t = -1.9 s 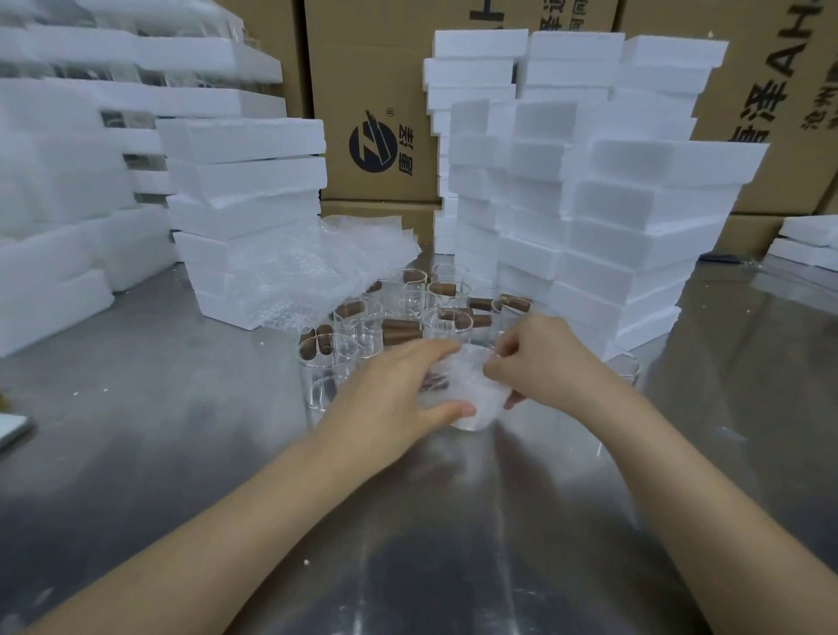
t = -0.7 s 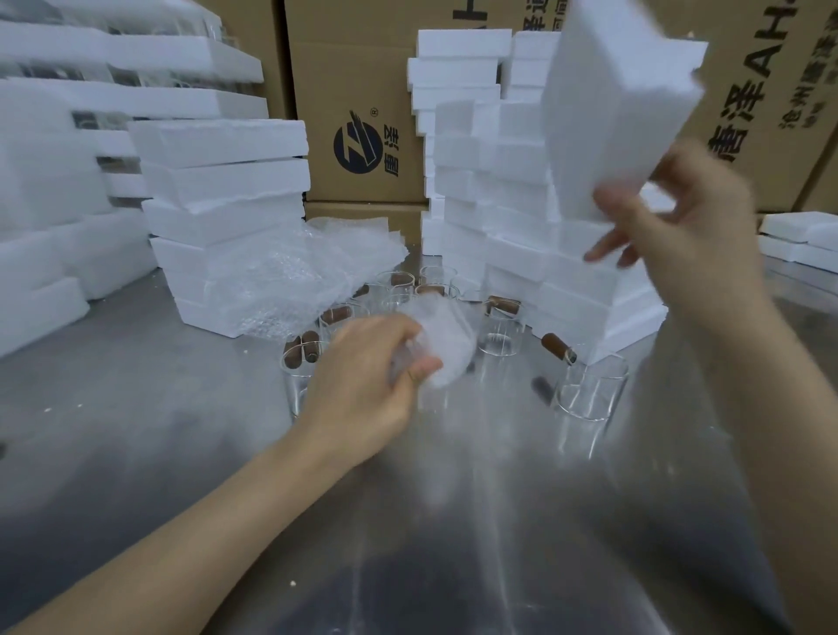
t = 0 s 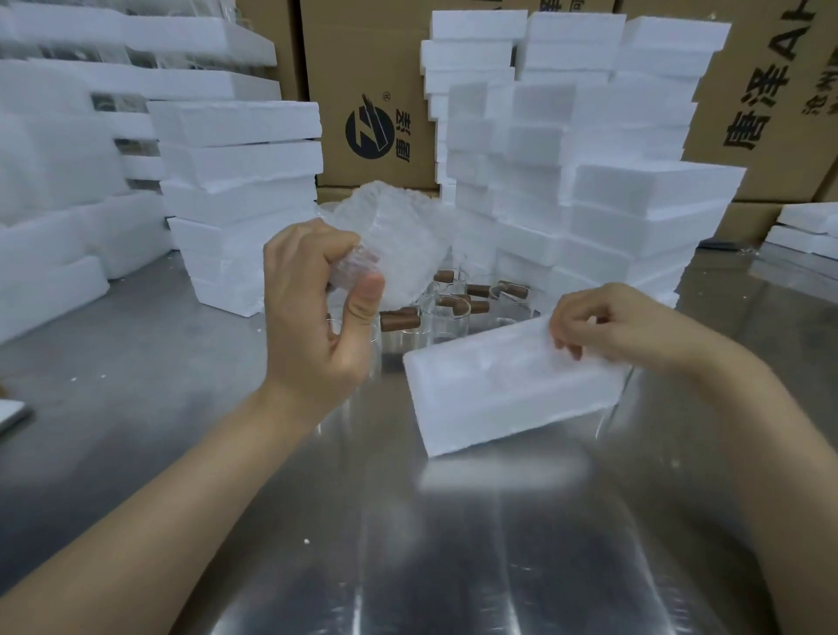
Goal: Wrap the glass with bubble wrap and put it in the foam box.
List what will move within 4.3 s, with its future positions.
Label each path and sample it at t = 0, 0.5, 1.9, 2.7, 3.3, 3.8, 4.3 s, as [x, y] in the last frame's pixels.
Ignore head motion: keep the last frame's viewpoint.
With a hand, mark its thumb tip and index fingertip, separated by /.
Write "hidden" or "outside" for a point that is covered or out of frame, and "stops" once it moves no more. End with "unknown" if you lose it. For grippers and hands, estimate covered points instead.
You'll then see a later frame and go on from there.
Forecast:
bubble-wrapped glass with wooden handle: [389, 245] [458, 350] [499, 352] [504, 350] [492, 342] [492, 342] hidden
white foam box tray: [515, 384] [475, 405] [499, 397] [499, 389] [488, 374] [479, 385] [479, 385]
white foam box lid: [655, 186] [655, 186] [655, 186] [655, 186] [648, 185] [482, 234] [483, 322]
left hand: [373, 262]/[365, 249] [457, 359]/[453, 336] [491, 377]/[444, 281] [483, 377]/[439, 303] [474, 370]/[433, 304] [375, 242]/[364, 241] [437, 318]/[429, 300]
right hand: [551, 332]/[574, 355] [507, 355]/[483, 332] [521, 371]/[559, 362] [512, 339]/[506, 307] [639, 187]/[644, 154] [579, 239]/[565, 197] [556, 285]/[541, 265]

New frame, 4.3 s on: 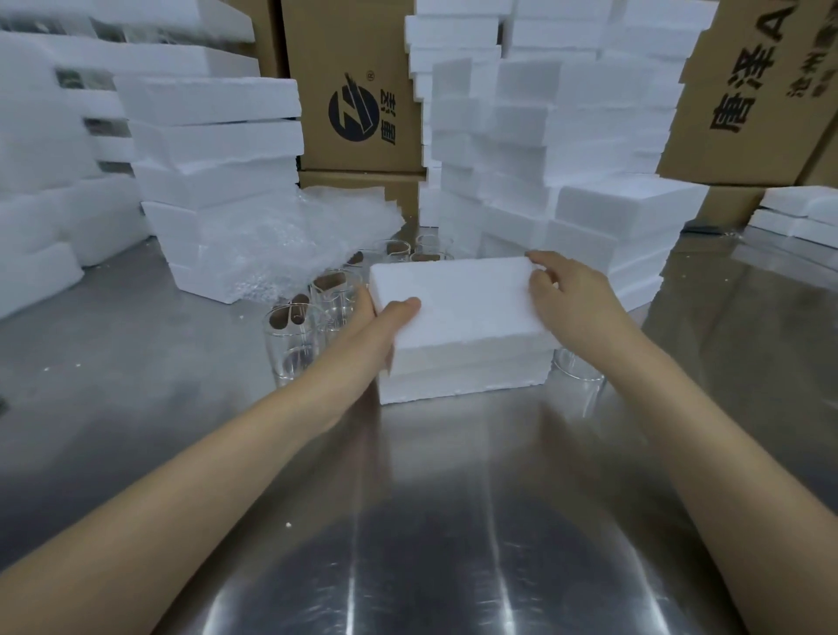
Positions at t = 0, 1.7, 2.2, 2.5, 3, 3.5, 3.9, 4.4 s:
white foam box tray: [465, 373] [462, 348] [323, 331] [255, 322] [162, 311] [163, 316] stops
white foam box lid: [465, 304] [453, 276] [326, 272] [259, 270] [162, 267] [168, 269] [161, 271] [161, 271]
glass cup with wooden handle: [291, 350] [291, 350] [291, 350] [291, 350] [291, 350] [291, 350] [291, 350] [372, 366]
left hand: [418, 300]/[412, 283] [413, 272]/[398, 262] unknown
right hand: [539, 267]/[524, 247] [535, 246]/[511, 205] [479, 235]/[469, 196] [482, 252]/[471, 213] [487, 268]/[471, 230] [484, 278]/[464, 254] [454, 320]/[432, 310] [433, 374]/[414, 311]

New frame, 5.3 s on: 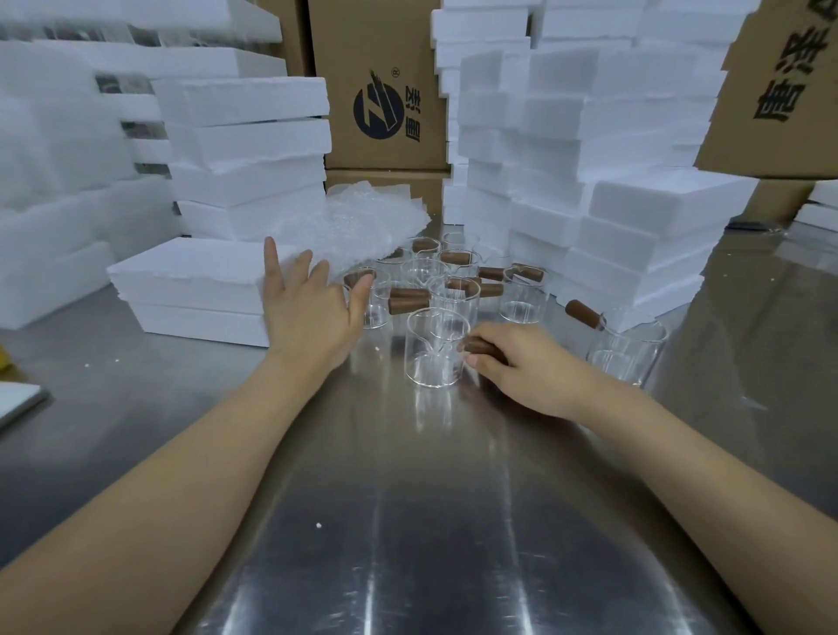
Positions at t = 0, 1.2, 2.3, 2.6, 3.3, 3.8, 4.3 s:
glass cup with wooden handle: [436, 347] [519, 241] [507, 259] [500, 268] [495, 265] [461, 310] [444, 321]
bubble wrap bag: [334, 236] [395, 251] [424, 338] [415, 328] [361, 282] [375, 292] [368, 297]
left hand: [368, 277]/[338, 303] [342, 275]/[315, 293] [333, 274]/[354, 272] [326, 246]/[327, 264] [424, 304]/[423, 323] [371, 294]/[398, 276] [385, 343]/[391, 266]
right hand: [465, 349]/[460, 348] [525, 268]/[532, 226] [523, 263]/[522, 276] [516, 270]/[516, 283] [516, 265]/[520, 279] [498, 289]/[509, 305] [466, 316]/[468, 332]

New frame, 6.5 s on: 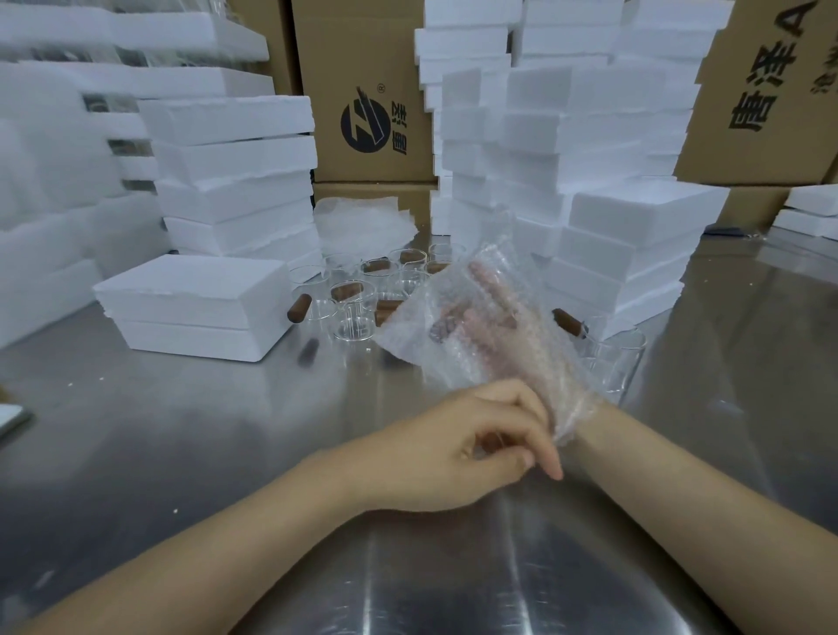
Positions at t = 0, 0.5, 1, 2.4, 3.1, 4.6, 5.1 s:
glass cup with wooden handle: hidden [415, 327] [393, 279] [424, 313] [455, 343] [453, 358] [424, 334]
bubble wrap bag: [491, 334] [489, 359] [428, 272] [444, 309] [473, 336] [453, 352] [431, 327]
left hand: [530, 435]/[552, 461] [456, 321]/[440, 253] [392, 265]/[358, 251] [443, 327]/[411, 280] [455, 313]/[467, 306] [432, 345]/[444, 301] [410, 336]/[427, 304]

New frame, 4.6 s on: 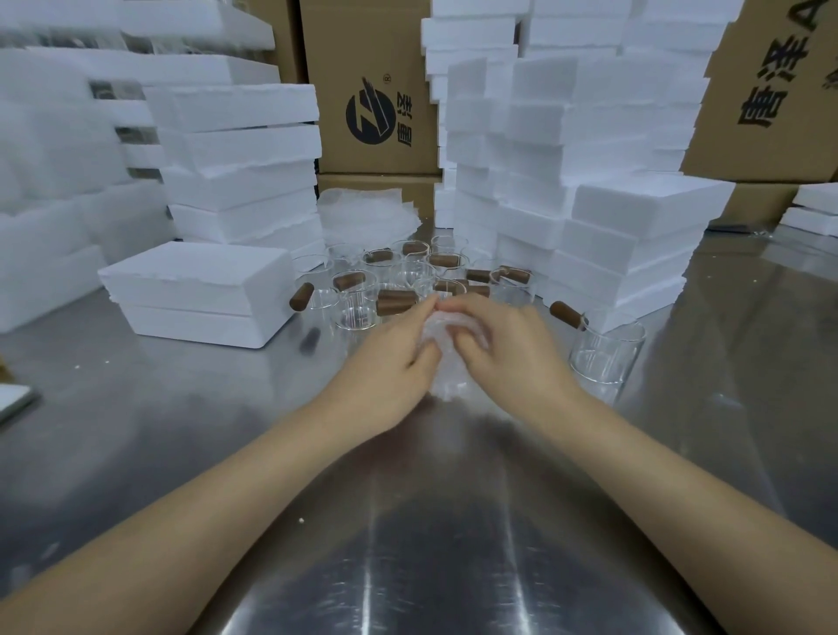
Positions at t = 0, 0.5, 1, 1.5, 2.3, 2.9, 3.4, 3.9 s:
glass cup with wooden handle: [452, 347] [423, 322] [445, 324] [432, 323] [446, 328] [441, 353] [438, 351] [426, 320]
bubble wrap bag: [452, 340] [431, 316] [450, 314] [433, 310] [448, 313] [440, 336] [443, 332] [432, 316]
left hand: [432, 334]/[445, 291] [410, 324]/[427, 292] [451, 332]/[434, 295] [431, 295]/[411, 290] [441, 314]/[444, 272] [425, 335]/[415, 347] [434, 324]/[423, 327] [419, 323]/[416, 302]
right hand: [455, 325]/[432, 300] [445, 295]/[410, 298] [460, 330]/[450, 341] [442, 301]/[445, 285] [449, 300]/[460, 292] [450, 332]/[440, 285] [445, 328]/[454, 353] [439, 314]/[426, 319]

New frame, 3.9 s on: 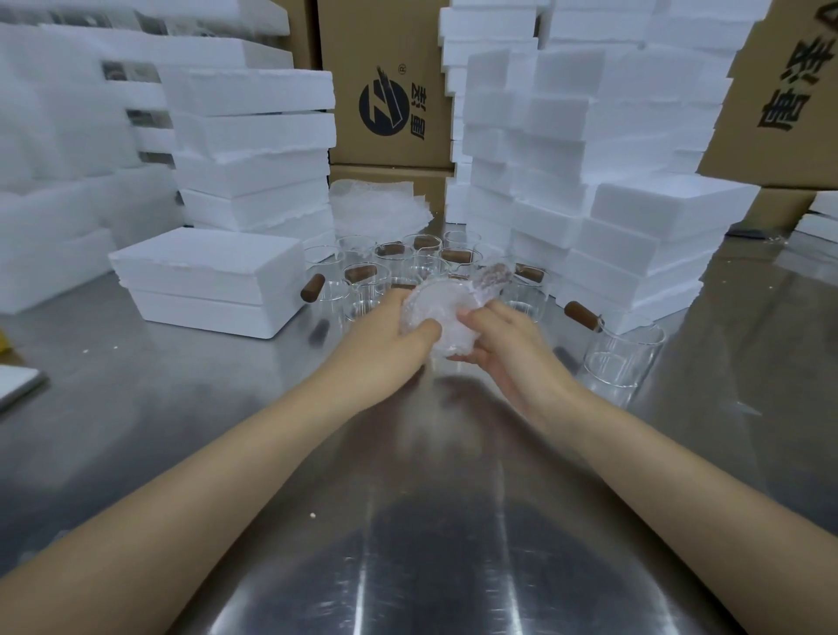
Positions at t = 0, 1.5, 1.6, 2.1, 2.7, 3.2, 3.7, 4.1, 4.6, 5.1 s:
glass cup with wooden handle: [441, 316] [438, 313] [434, 312] [439, 294] [452, 293] [426, 295] [438, 312] [352, 245] [314, 196] [454, 313]
bubble wrap bag: [448, 312] [446, 308] [443, 307] [450, 291] [456, 289] [433, 292] [446, 309] [363, 235] [327, 185] [465, 307]
white foam box tray: [673, 204] [673, 204] [673, 204] [673, 204] [673, 204] [673, 204] [669, 198] [577, 148] [473, 300] [467, 383]
left hand: [434, 319]/[431, 297] [415, 283]/[421, 260] [408, 283]/[428, 278] [437, 320]/[463, 323] [399, 253]/[444, 264] [456, 309]/[396, 250] [462, 317]/[404, 262] [393, 245]/[301, 211] [369, 205]/[251, 151] [482, 339]/[438, 296]
right hand: [455, 310]/[441, 315] [441, 337]/[442, 295] [431, 343]/[444, 294] [438, 329]/[453, 285] [482, 283]/[461, 274] [482, 271]/[459, 309] [651, 230]/[671, 191] [577, 211]/[614, 126] [543, 362]/[535, 356] [542, 276]/[520, 270]

